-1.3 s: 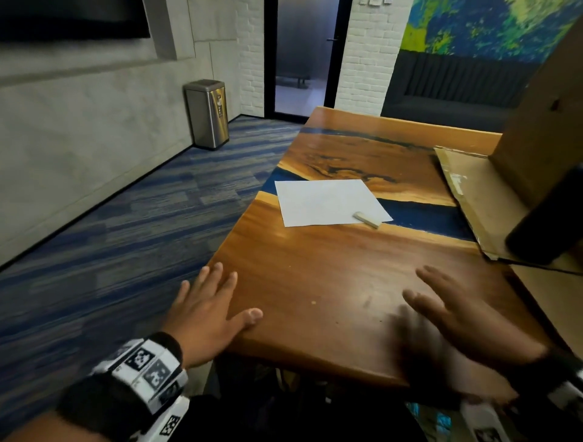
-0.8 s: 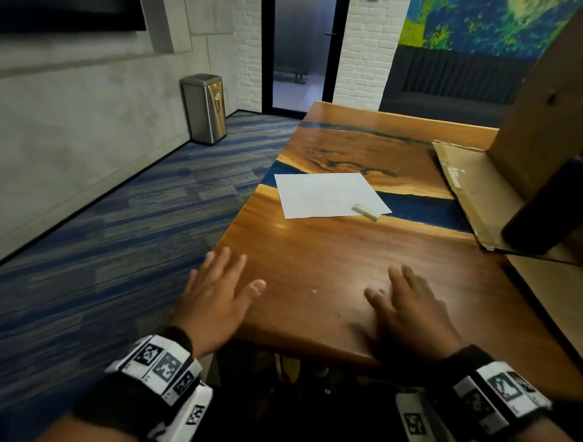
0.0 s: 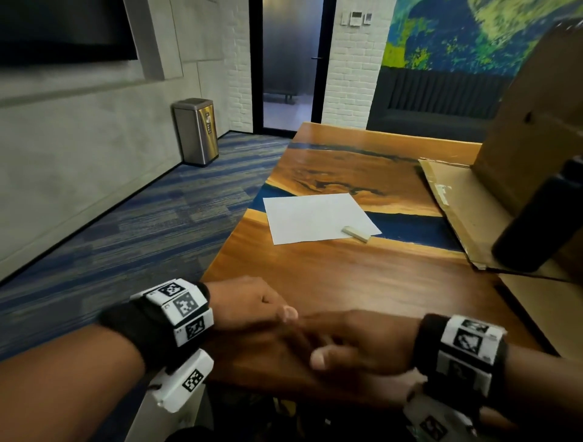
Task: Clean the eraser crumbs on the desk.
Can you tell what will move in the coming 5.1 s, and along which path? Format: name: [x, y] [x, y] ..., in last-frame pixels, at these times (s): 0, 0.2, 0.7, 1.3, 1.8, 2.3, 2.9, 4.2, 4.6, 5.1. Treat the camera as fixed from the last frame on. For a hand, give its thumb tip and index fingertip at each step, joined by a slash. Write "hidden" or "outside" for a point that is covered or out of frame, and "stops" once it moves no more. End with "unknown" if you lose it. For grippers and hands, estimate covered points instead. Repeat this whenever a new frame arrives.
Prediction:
white plastic waste bin: [171, 416] [171, 416] [171, 416] [171, 416] [137, 361] [135, 363] outside outside hidden hidden
left hand: [297, 312]/[292, 315] [288, 294]/[277, 263] [279, 307]/[277, 315] [151, 431]/[135, 424] [156, 429]/[141, 428] [136, 427]/[133, 429] [85, 385]/[79, 397] [88, 375]/[94, 370] [91, 387]/[75, 399] [86, 387]/[80, 394]
right hand: [309, 352]/[289, 325] [339, 284]/[349, 271] [394, 324]/[399, 291] [180, 349]/[210, 291] [195, 362]/[228, 317] [162, 381]/[198, 339] [144, 386]/[197, 325] [160, 374]/[157, 339] [255, 313]/[296, 279] [195, 323]/[207, 290]

